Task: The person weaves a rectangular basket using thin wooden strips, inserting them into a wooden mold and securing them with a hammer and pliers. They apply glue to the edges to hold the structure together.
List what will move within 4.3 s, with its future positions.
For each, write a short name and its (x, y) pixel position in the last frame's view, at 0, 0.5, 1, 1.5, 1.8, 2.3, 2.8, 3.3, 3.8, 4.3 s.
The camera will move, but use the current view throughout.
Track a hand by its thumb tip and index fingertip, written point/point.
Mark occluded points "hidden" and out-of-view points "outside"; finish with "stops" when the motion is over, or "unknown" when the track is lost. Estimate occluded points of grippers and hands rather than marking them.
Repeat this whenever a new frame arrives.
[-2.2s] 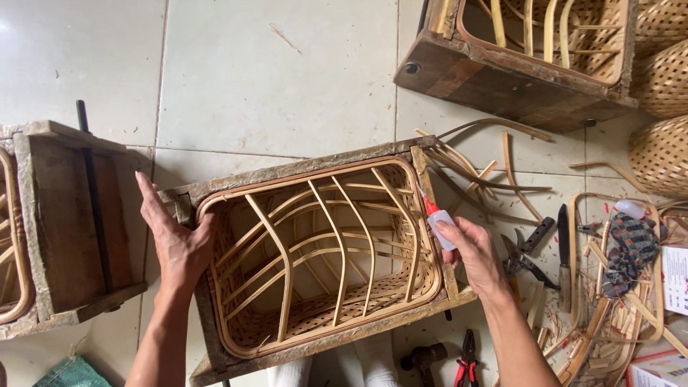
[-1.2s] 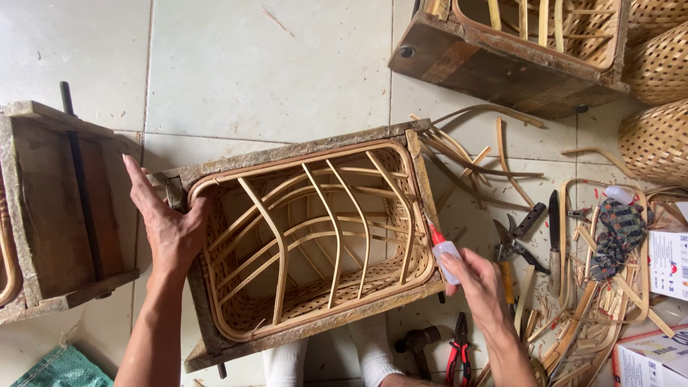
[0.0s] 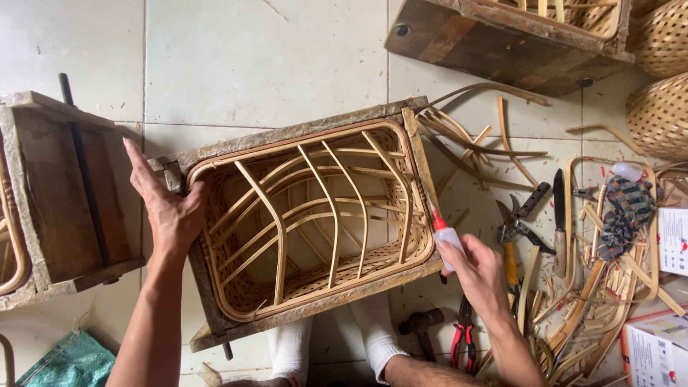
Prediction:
small glue bottle with red nozzle: (447, 244) (444, 244) (466, 287) (451, 276) (438, 287) (423, 291) (386, 293) (350, 291) (311, 297) (292, 303)
wooden mold with woven basket: (312, 221) (313, 220) (311, 199) (310, 198) (312, 199) (317, 201) (316, 200) (314, 199) (302, 205) (298, 210)
left hand: (198, 186)/(123, 137) (200, 187)/(127, 140) (209, 151)/(139, 104) (201, 299)/(151, 274) (199, 297)/(138, 280) (201, 297)/(154, 275) (202, 296)/(162, 271) (212, 312)/(162, 267) (211, 313)/(157, 270) (211, 317)/(158, 272)
right hand: (445, 247)/(447, 254) (443, 244)/(441, 255) (461, 303)/(471, 272) (460, 291)/(459, 264) (447, 301)/(447, 271) (431, 303)/(426, 272) (398, 307)/(389, 274) (358, 305)/(348, 273) (316, 311)/(308, 284) (295, 315)/(288, 290)

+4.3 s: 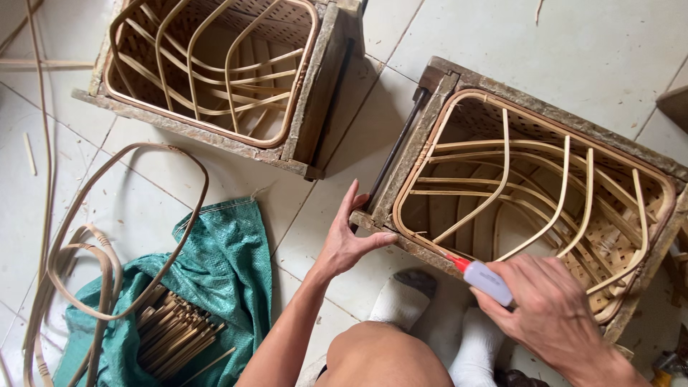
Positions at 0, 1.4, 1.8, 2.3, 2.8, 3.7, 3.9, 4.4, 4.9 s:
small glue bottle with red nozzle: (485, 281) (429, 174) (427, 172) (460, 141) (478, 115) (503, 76) (507, 73) (513, 75) (553, 121)
left hand: (393, 244)/(352, 181) (394, 230)/(381, 197) (396, 233)/(383, 198) (398, 232)/(385, 197) stops
right hand: (479, 293)/(490, 267) (445, 177)/(426, 156) (445, 177)/(423, 155) (476, 138)/(458, 122) (491, 101)/(474, 94) (522, 57)/(507, 55) (525, 57)/(511, 52) (530, 60)/(520, 56) (550, 140)/(562, 109)

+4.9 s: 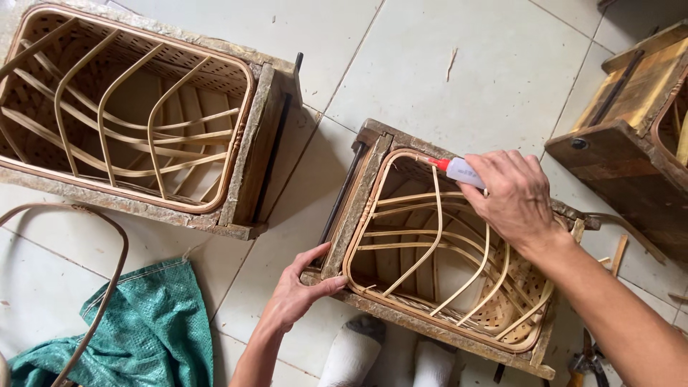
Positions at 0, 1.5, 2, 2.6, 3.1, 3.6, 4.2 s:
small glue bottle with red nozzle: (462, 171) (502, 191) (532, 203) (569, 226) (587, 242) (549, 281) (545, 310)
wooden mold with woven basket: (449, 249) (449, 245) (443, 241) (434, 244) (423, 241) (415, 238) (416, 238)
left hand: (344, 284)/(329, 247) (337, 274)/(323, 241) (332, 270)/(321, 239) (327, 267)/(310, 232) (323, 263)/(298, 224) (310, 255)/(296, 235) (311, 260)/(298, 238)
right hand: (462, 187)/(468, 162) (502, 208)/(514, 182) (532, 215)/(546, 194) (565, 236)/(581, 216) (587, 255)/(603, 242) (560, 284)/(540, 287) (554, 315)/(532, 315)

